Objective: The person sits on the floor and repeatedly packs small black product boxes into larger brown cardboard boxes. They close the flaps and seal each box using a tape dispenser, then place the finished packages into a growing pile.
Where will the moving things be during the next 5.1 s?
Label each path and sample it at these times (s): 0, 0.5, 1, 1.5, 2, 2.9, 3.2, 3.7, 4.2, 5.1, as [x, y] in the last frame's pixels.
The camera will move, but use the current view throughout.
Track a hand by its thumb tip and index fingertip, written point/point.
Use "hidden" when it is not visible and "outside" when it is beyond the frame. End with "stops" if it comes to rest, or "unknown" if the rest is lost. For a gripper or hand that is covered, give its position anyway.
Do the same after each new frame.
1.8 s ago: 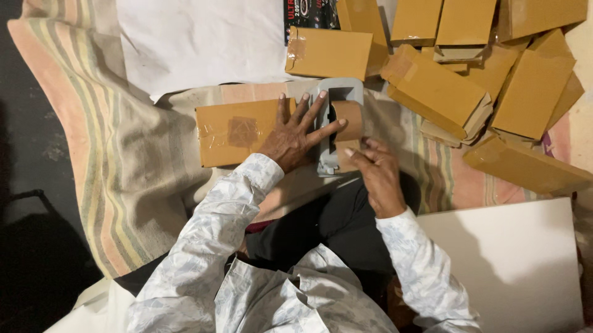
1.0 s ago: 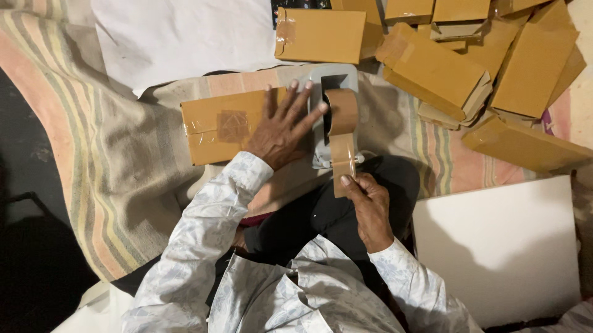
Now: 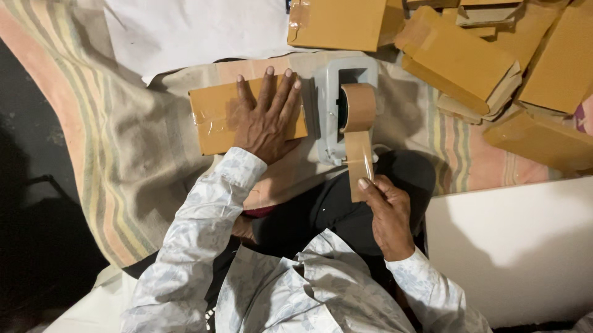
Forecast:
brown cardboard box: [247, 114] [248, 116] [246, 115] [233, 110] [232, 111] [234, 114] [236, 114] [237, 110] stops
strip of brown tape: [361, 182] [348, 179] [301, 182] [230, 111] [232, 110] [232, 107] [232, 111] [238, 107] [237, 109] hidden
left hand: [300, 145]/[297, 84] [303, 147]/[299, 84] [280, 147]/[222, 93] [259, 149]/[189, 114] [257, 144]/[194, 113] [256, 150]/[195, 116] [258, 151]/[196, 116] [255, 146]/[207, 111] [250, 146]/[207, 109] [226, 95]/[199, 71]
right hand: [362, 183]/[357, 187] [343, 175]/[340, 176] [304, 185]/[301, 188] [226, 115]/[250, 108] [224, 115]/[245, 105] [239, 104]/[261, 96] [231, 120]/[257, 105] [241, 118]/[262, 101] [233, 106]/[247, 69] [231, 77]/[241, 40]

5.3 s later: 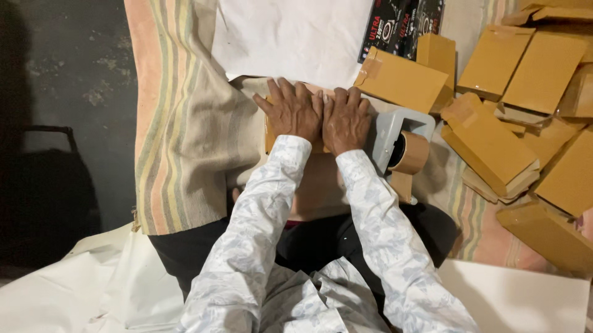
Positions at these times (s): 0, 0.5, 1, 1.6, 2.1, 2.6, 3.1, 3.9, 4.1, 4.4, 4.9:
left hand: [318, 93]/[297, 87] [310, 119]/[293, 93] [320, 152]/[308, 102] [304, 149]/[303, 97] [304, 156]/[301, 96] [308, 104]/[301, 106] [309, 91]/[300, 100] [312, 93]/[303, 103] stops
right hand: [327, 100]/[339, 93] [319, 111]/[332, 92] [324, 138]/[341, 106] [311, 146]/[314, 93] [310, 159]/[311, 99] [307, 101]/[313, 103] [311, 91]/[315, 95] [312, 93]/[316, 99] [317, 97]/[323, 99] [317, 94]/[321, 97] [316, 93]/[318, 97]

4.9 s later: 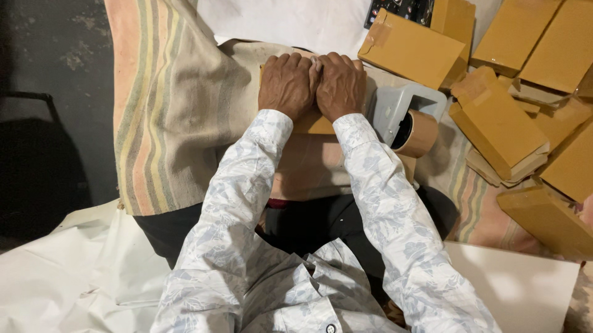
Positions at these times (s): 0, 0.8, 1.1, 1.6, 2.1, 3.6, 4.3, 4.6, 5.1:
brown cardboard box: [311, 100] [316, 110] [316, 115] [310, 119] [312, 127] [312, 120] stops
left hand: [318, 62]/[305, 73] [317, 69]/[291, 67] [319, 122]/[301, 83] [288, 152]/[306, 84] [285, 151]/[295, 77] [307, 105]/[298, 61] [301, 67]/[285, 68] [301, 99]/[278, 71] [287, 84]/[262, 84]
right hand: [317, 62]/[320, 67] [326, 96]/[357, 70] [323, 98]/[354, 69] [298, 145]/[313, 79] [314, 137]/[308, 95] [325, 89]/[338, 68] [340, 75]/[344, 82] [336, 73]/[347, 81] [293, 136]/[310, 98]

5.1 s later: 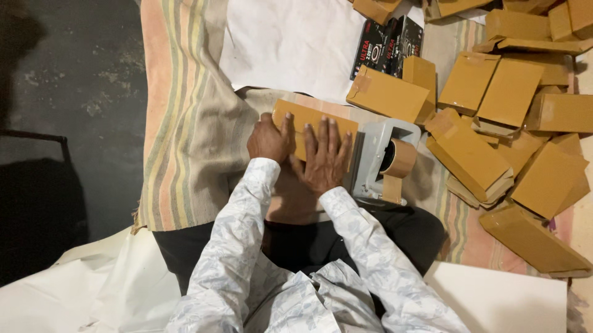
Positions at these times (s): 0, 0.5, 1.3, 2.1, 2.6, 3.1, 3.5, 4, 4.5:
brown cardboard box: [313, 134] [315, 138] [429, 35] [454, 1] outside stops
left hand: [290, 117]/[268, 118] [284, 115]/[275, 124] [313, 130]/[309, 126] [314, 144]/[304, 130] [312, 146]/[304, 136] [312, 142]/[303, 133] stops
right hand: [295, 160]/[310, 127] [313, 169]/[339, 129] [434, 93]/[419, 94] [393, 67]/[376, 70] [343, 264]/[324, 254] [338, 270]/[317, 264] [335, 261]/[318, 255] [358, 260]/[343, 255] [337, 259]/[334, 261]

